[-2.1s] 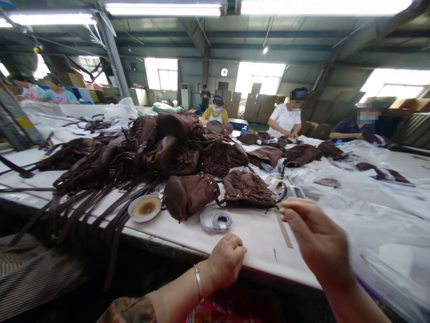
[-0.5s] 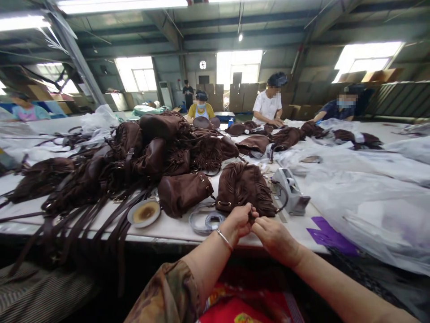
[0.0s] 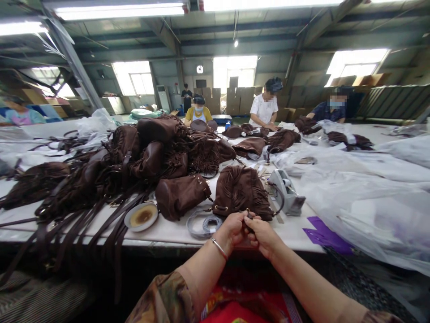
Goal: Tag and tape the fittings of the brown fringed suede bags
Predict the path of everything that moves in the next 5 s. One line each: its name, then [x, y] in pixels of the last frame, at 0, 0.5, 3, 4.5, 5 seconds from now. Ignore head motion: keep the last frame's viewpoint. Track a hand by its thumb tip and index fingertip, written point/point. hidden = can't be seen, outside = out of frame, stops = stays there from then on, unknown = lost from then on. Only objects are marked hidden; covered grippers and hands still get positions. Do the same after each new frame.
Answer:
brown fringed suede bag: [241, 191] [241, 191] [233, 189] [231, 186] [237, 189]
left hand: [249, 212]/[254, 217] [246, 208]/[250, 214] [251, 220]/[251, 222] [250, 226]/[248, 226] unknown
right hand: [243, 217]/[247, 225] [245, 227]/[246, 235] [234, 208]/[228, 204] [226, 203]/[217, 198] [249, 219]/[239, 212]

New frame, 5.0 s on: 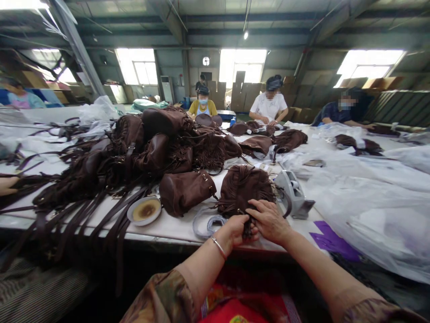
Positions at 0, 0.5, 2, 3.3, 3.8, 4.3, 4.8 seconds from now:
brown fringed suede bag: [246, 188] [248, 191] [251, 190] [255, 192] [260, 193] [259, 194] [256, 192]
right hand: [256, 220]/[246, 212] [253, 217]/[244, 200] [244, 213]/[239, 209] [281, 251]/[279, 258] [382, 252]/[385, 253] [390, 276]/[383, 273] [386, 278]/[377, 276]

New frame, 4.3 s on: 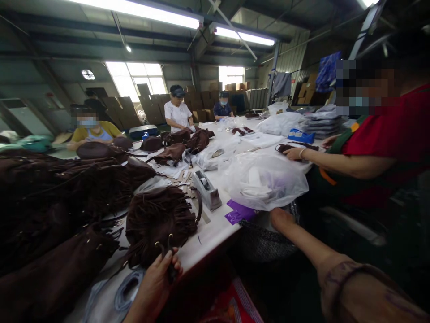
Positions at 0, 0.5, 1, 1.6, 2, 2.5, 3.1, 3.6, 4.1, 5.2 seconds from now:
brown fringed suede bag: [160, 223] [155, 223] [152, 227] [148, 228] [150, 225] [147, 227] [149, 227] [152, 225] [152, 225] [147, 229]
white tissue paper sheet: hidden [238, 249] [189, 281] [182, 279] [171, 276] [161, 278] [174, 268] [177, 267] [175, 270] [163, 271]
left hand: [176, 252]/[176, 250] [172, 249]/[175, 253] [175, 268]/[172, 264] [161, 278]/[160, 272] [166, 280]/[168, 278] [136, 286]/[146, 288] [164, 254]/[172, 261] [174, 256]/[177, 257] [168, 258]/[173, 257] [169, 266]/[170, 263]
right hand: [272, 215]/[270, 216] [252, 237]/[253, 236] [196, 256]/[194, 252] [175, 264]/[177, 263] [164, 258]/[166, 260] [156, 265]/[162, 259] [161, 262]/[165, 261] [166, 252]/[170, 256] [167, 252]/[169, 253] [160, 258]/[165, 252]

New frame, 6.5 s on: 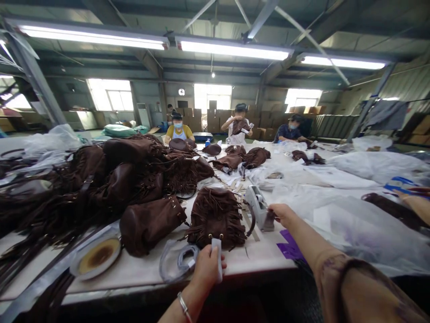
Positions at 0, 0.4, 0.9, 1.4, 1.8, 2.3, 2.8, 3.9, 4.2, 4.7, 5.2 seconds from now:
piece of clear tape: hidden [272, 216] [244, 249] [214, 245] [215, 246] [215, 248] [213, 249] hidden hidden hidden hidden
left hand: [221, 242]/[220, 252] [222, 242]/[221, 252] [219, 246]/[221, 255] [216, 251]/[221, 256] [216, 253]/[215, 250] [214, 250]/[216, 255] [215, 246]/[216, 250] [216, 262]/[221, 272] [218, 266]/[222, 274] [215, 262]/[220, 277] [218, 261]/[220, 279]
right hand: [267, 205]/[270, 208] [272, 218]/[272, 220] [244, 245]/[248, 252] [215, 246]/[219, 252] [216, 245]/[220, 251] [219, 248]/[220, 249] [212, 244]/[220, 251] [213, 258]/[217, 268] [212, 260]/[215, 267] [225, 258]/[224, 254] [266, 204]/[270, 208]

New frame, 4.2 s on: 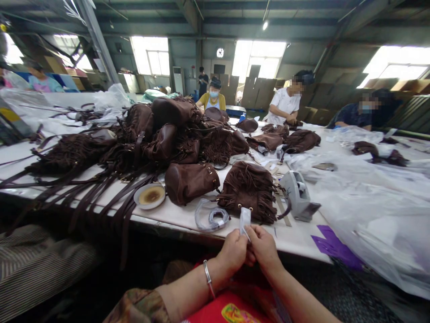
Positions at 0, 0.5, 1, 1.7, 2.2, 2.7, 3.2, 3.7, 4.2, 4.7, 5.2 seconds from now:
brown fringed suede bag: [248, 191] [250, 190] [252, 190] [251, 189] [248, 191] [247, 189] [247, 192] [252, 191] [255, 191] [253, 191] [259, 174]
white tissue paper sheet: [245, 223] [244, 225] [244, 223] [243, 223] [245, 221] [246, 218] [244, 223] [246, 223] [248, 223] [244, 226] [242, 196]
piece of clear tape: hidden hidden hidden [312, 217] [244, 231] [245, 227] [243, 233] hidden hidden hidden hidden
left hand: [248, 232]/[251, 239] [248, 228]/[249, 241] [252, 228]/[248, 242] [248, 228]/[246, 241] [244, 234]/[246, 241] [240, 242]/[241, 221] [241, 232]/[244, 240] [247, 232]/[249, 240] [253, 222]/[251, 234] [243, 219]/[241, 226] [251, 186]/[245, 189]
right hand: [245, 225]/[244, 232] [258, 228]/[255, 224] [312, 192]/[315, 196] [312, 216]/[312, 219] [243, 230]/[245, 240] [244, 226]/[247, 236] [247, 230]/[247, 222] [247, 227]/[251, 241] [255, 225]/[258, 238] [298, 204]/[298, 203] unknown

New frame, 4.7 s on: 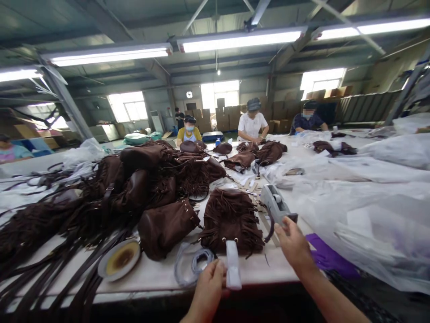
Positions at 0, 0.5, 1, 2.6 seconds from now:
brown fringed suede bag: [230, 221] [235, 199] [236, 202] [236, 207]
white tissue paper sheet: [232, 265] [226, 226] [231, 224] [231, 224]
left hand: [225, 258]/[228, 267] [231, 214]/[226, 219] [233, 266]/[232, 259] [205, 272]/[207, 279]

